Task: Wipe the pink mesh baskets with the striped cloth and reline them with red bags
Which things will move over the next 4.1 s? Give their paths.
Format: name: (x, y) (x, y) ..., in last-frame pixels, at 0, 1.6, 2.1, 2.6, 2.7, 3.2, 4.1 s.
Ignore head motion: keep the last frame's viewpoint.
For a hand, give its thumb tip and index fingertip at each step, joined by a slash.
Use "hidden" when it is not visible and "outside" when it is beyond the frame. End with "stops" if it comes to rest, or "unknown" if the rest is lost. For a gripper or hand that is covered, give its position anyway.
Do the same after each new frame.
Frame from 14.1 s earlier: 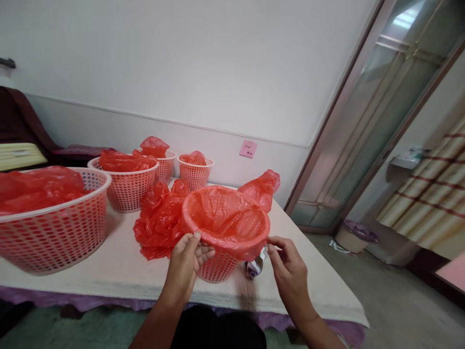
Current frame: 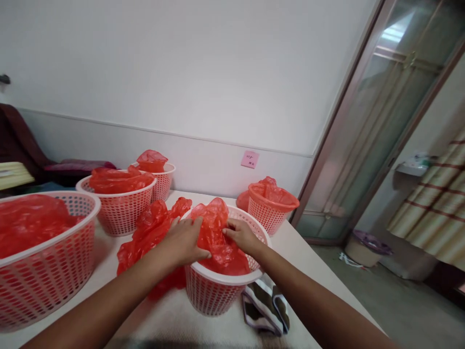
filled red plastic bag: (216, 238) hidden (337, 247) (306, 260) (309, 258) (292, 238) (288, 231)
left hand: (209, 251)/(206, 222) (205, 211)/(201, 207) (210, 219)/(206, 219) (208, 221)/(203, 224) stops

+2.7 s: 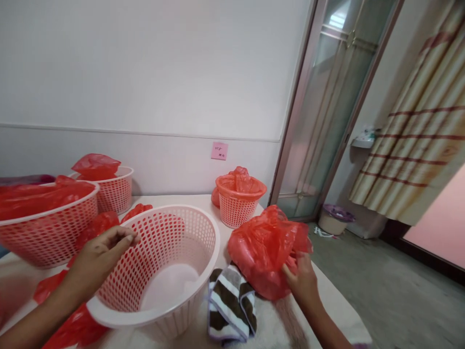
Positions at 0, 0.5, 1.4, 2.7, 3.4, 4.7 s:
filled red plastic bag: (267, 250) (255, 229) (252, 222) (256, 217) (259, 220) (259, 220)
striped cloth: (232, 304) (232, 304) (232, 304) (232, 304) (232, 304) outside
left hand: (136, 234)/(135, 238) (138, 234)/(137, 237) (139, 233)/(137, 235) (138, 233)/(136, 237) (143, 231)/(142, 235) outside
right hand: (279, 260)/(284, 252) (257, 264)/(262, 249) (251, 249)/(258, 235) (248, 252)/(250, 248) (251, 276)/(251, 275) outside

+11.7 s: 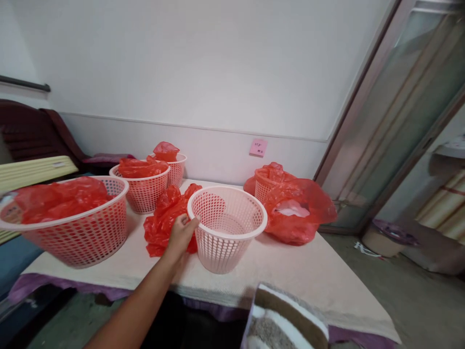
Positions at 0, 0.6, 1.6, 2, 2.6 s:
pink mesh basket: (226, 226) (271, 290) (261, 284) (253, 291) (226, 261)
striped cloth: hidden (342, 254) (297, 229) (297, 238) (283, 288)
left hand: (200, 217)/(195, 215) (228, 274)/(227, 238) (213, 281)/(210, 249) (210, 295)/(207, 271) (211, 308)/(200, 293)

